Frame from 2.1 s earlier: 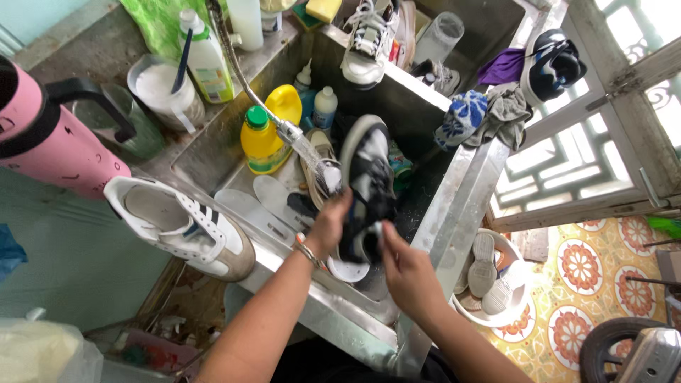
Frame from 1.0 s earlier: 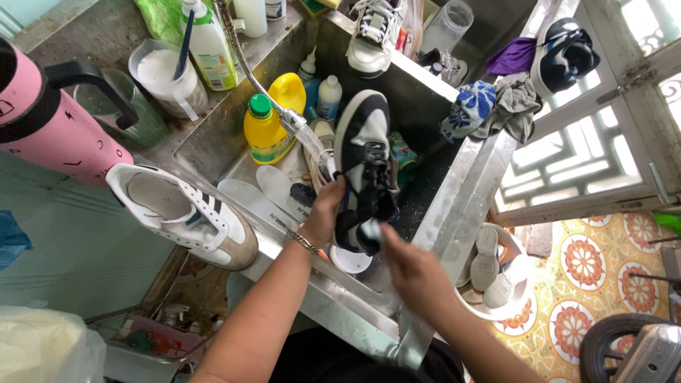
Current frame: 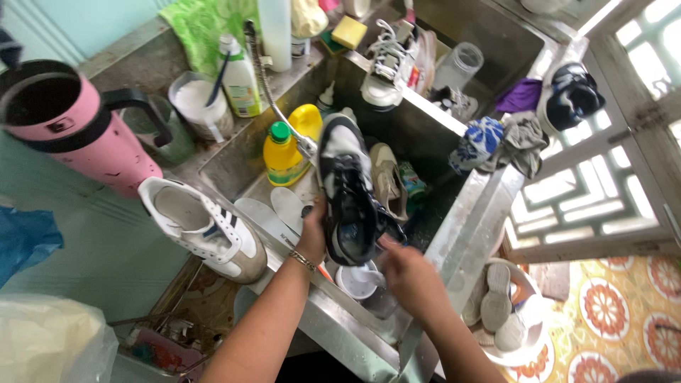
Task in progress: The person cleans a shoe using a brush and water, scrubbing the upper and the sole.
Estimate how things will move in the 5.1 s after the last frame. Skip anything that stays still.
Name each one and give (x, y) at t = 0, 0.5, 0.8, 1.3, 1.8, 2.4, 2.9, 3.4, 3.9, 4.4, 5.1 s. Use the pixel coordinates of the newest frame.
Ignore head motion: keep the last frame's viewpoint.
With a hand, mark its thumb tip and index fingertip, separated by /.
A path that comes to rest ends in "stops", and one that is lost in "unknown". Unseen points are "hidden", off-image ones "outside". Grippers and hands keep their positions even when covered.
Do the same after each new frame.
black and white sneaker with blue swoosh: (346, 189) (364, 217) (350, 219) (351, 228) (352, 221) (347, 208) (345, 186) (353, 173) (359, 168) (362, 167) (341, 172)
scrub brush with orange handle: (381, 245) (328, 282) stops
left hand: (322, 194)/(348, 191) (338, 209)/(333, 211) (320, 196)/(321, 193) (338, 178)/(321, 187) (328, 170)/(321, 178) (330, 177)/(322, 165) (327, 180)/(320, 173) (323, 173)/(322, 181) (331, 175)/(331, 165) (326, 183)/(334, 159) (316, 188)/(317, 192)
right hand: (376, 278)/(373, 253) (370, 197)/(360, 206) (347, 198)/(345, 200) (336, 200)/(337, 214) (342, 205)/(340, 208) (343, 196)/(341, 200) (344, 180)/(343, 183) (354, 170)/(353, 170) (364, 162)/(362, 162) (366, 162)/(364, 164) (350, 165)/(349, 156)

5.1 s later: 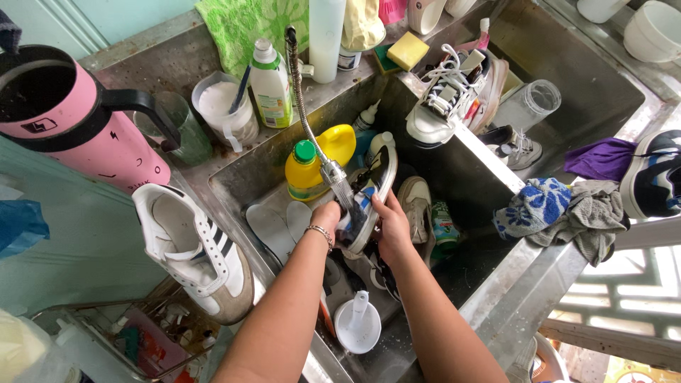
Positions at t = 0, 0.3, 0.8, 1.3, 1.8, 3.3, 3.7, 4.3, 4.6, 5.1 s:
black and white sneaker with blue swoosh: (366, 198) (362, 202) (360, 205) (354, 209) (341, 236) (404, 199) (413, 214) (387, 219) (382, 215) (380, 211)
left hand: (336, 207)/(336, 209) (327, 202)/(330, 204) (337, 189)/(340, 212) (327, 199)/(349, 204) (313, 235)/(345, 231) (347, 196)/(361, 197) (373, 192)/(388, 212) (371, 190)/(372, 207) (374, 197)/(369, 211) (383, 201)/(370, 215)
right hand: (376, 198)/(378, 184) (362, 202)/(373, 186) (357, 205)/(383, 190) (361, 212)/(355, 210) (371, 213)/(365, 214) (431, 184)/(429, 188) (463, 207)/(447, 198) (380, 211)/(387, 208) (379, 208)/(384, 205) (384, 201)/(382, 202)

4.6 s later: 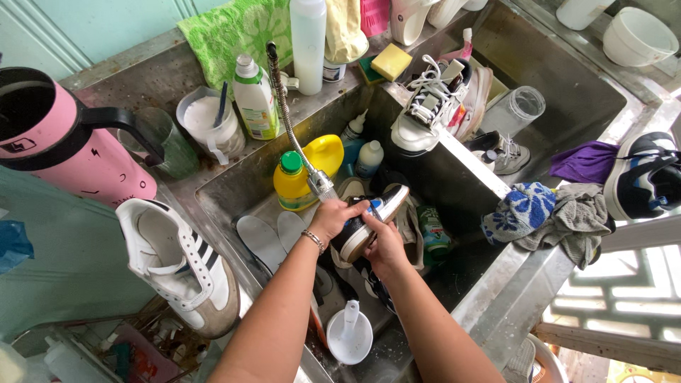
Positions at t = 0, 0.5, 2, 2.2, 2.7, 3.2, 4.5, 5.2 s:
black and white sneaker with blue swoosh: (370, 221) (368, 218) (367, 216) (366, 218) (367, 215) (365, 216) (376, 220) (461, 206)
left hand: (362, 203)/(357, 218) (370, 207)/(359, 222) (378, 210)/(362, 221) (382, 214)/(365, 221) (372, 201)/(362, 217) (363, 194)/(358, 217) (378, 201)/(363, 223) (416, 225)/(405, 239)
right hand: (367, 215)/(373, 212) (372, 207)/(370, 209) (378, 205)/(368, 209) (378, 205)/(365, 207) (378, 205)/(365, 208) (372, 204)/(360, 208) (379, 205)/(366, 210) (424, 230)/(480, 213)

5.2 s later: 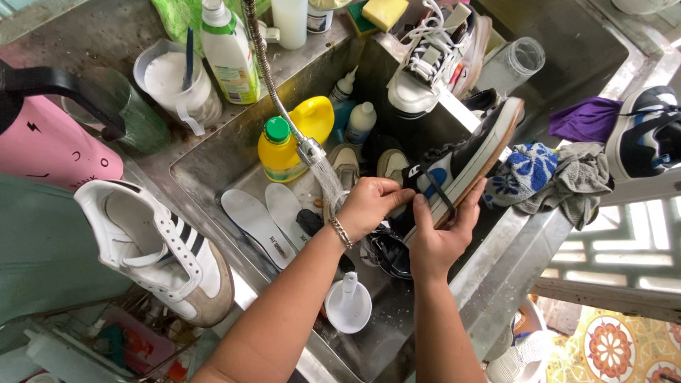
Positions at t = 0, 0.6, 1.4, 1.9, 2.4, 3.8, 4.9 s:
black and white sneaker with blue swoosh: (460, 170) (441, 177) (324, 207) (326, 197) (338, 186) (342, 179) (354, 169)
left hand: (410, 192)/(399, 207) (396, 188)/(408, 182) (317, 225)/(318, 219) (301, 197)/(315, 195) (315, 180)/(321, 184) (329, 166)/(333, 174) (325, 168)/(332, 188)
right hand: (421, 198)/(480, 177) (412, 210)/(472, 195) (346, 190)/(335, 191) (322, 194)/(327, 195) (334, 181)/(345, 185) (325, 191)/(343, 177) (347, 175)/(353, 170)

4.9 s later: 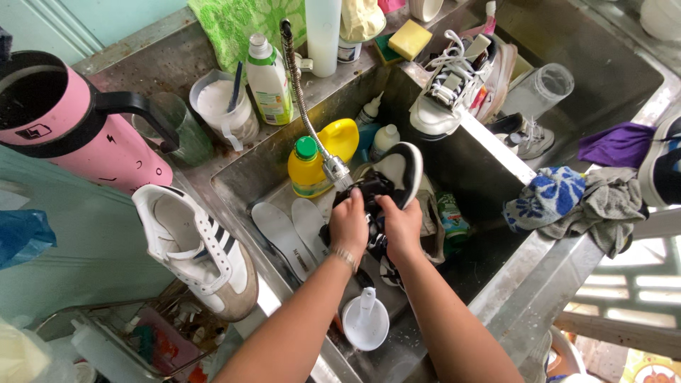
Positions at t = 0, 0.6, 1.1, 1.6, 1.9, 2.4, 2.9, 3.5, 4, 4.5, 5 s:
black and white sneaker with blue swoosh: (385, 191) (420, 185) (410, 241) (403, 347) outside (509, 355) hidden hidden hidden hidden hidden
black and white sneaker with blue swoosh: (387, 266) (387, 266) (387, 266) (387, 266) (387, 266) (387, 266) (387, 266) (387, 266) (395, 240) (382, 236) (404, 234)
small metal tap handle: (305, 64) (305, 64) (305, 64) (305, 64) (305, 64) (305, 64) (305, 64) (305, 64) (305, 64) (294, 42) (299, 66)
left hand: (357, 189)/(363, 209) (377, 210)/(373, 198) (384, 213)/(390, 207) (376, 267)/(376, 243) (525, 353)/(498, 286) (504, 379)/(512, 291) (489, 363)/(502, 280) (525, 353)/(512, 276) (367, 131)/(364, 119) (310, 80)/(301, 65) (386, 258)/(370, 213)
right hand: (378, 197)/(384, 192) (416, 197)/(438, 190) (424, 245)/(444, 240) outside/(449, 373) outside (517, 368)/(498, 362) (457, 279)/(448, 274) (574, 350)/(579, 343) (394, 286)/(399, 278) (393, 262)/(393, 258) (410, 242)/(407, 243)

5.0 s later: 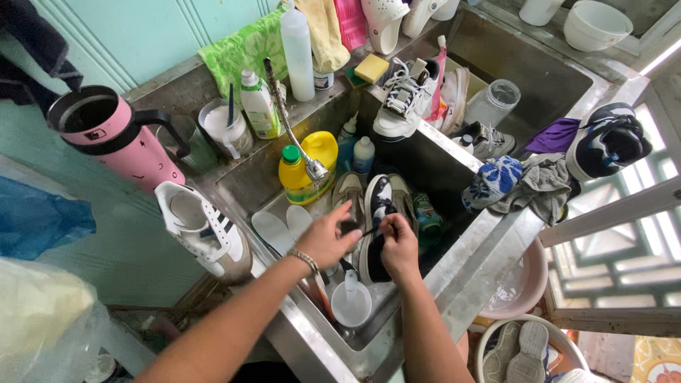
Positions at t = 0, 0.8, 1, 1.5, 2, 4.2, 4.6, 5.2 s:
black and white sneaker with blue swoosh: (381, 226) (387, 217) (381, 213) (380, 208) (374, 211) hidden hidden (316, 296)
left hand: (359, 234)/(346, 203) (358, 264)/(324, 225) (359, 263)/(319, 227) (358, 256)/(323, 220) (348, 240)/(351, 229) unknown
right hand: (384, 228)/(381, 228) (377, 246)/(383, 225) (379, 252)/(388, 225) (371, 266)/(397, 234) (377, 266)/(384, 244) unknown

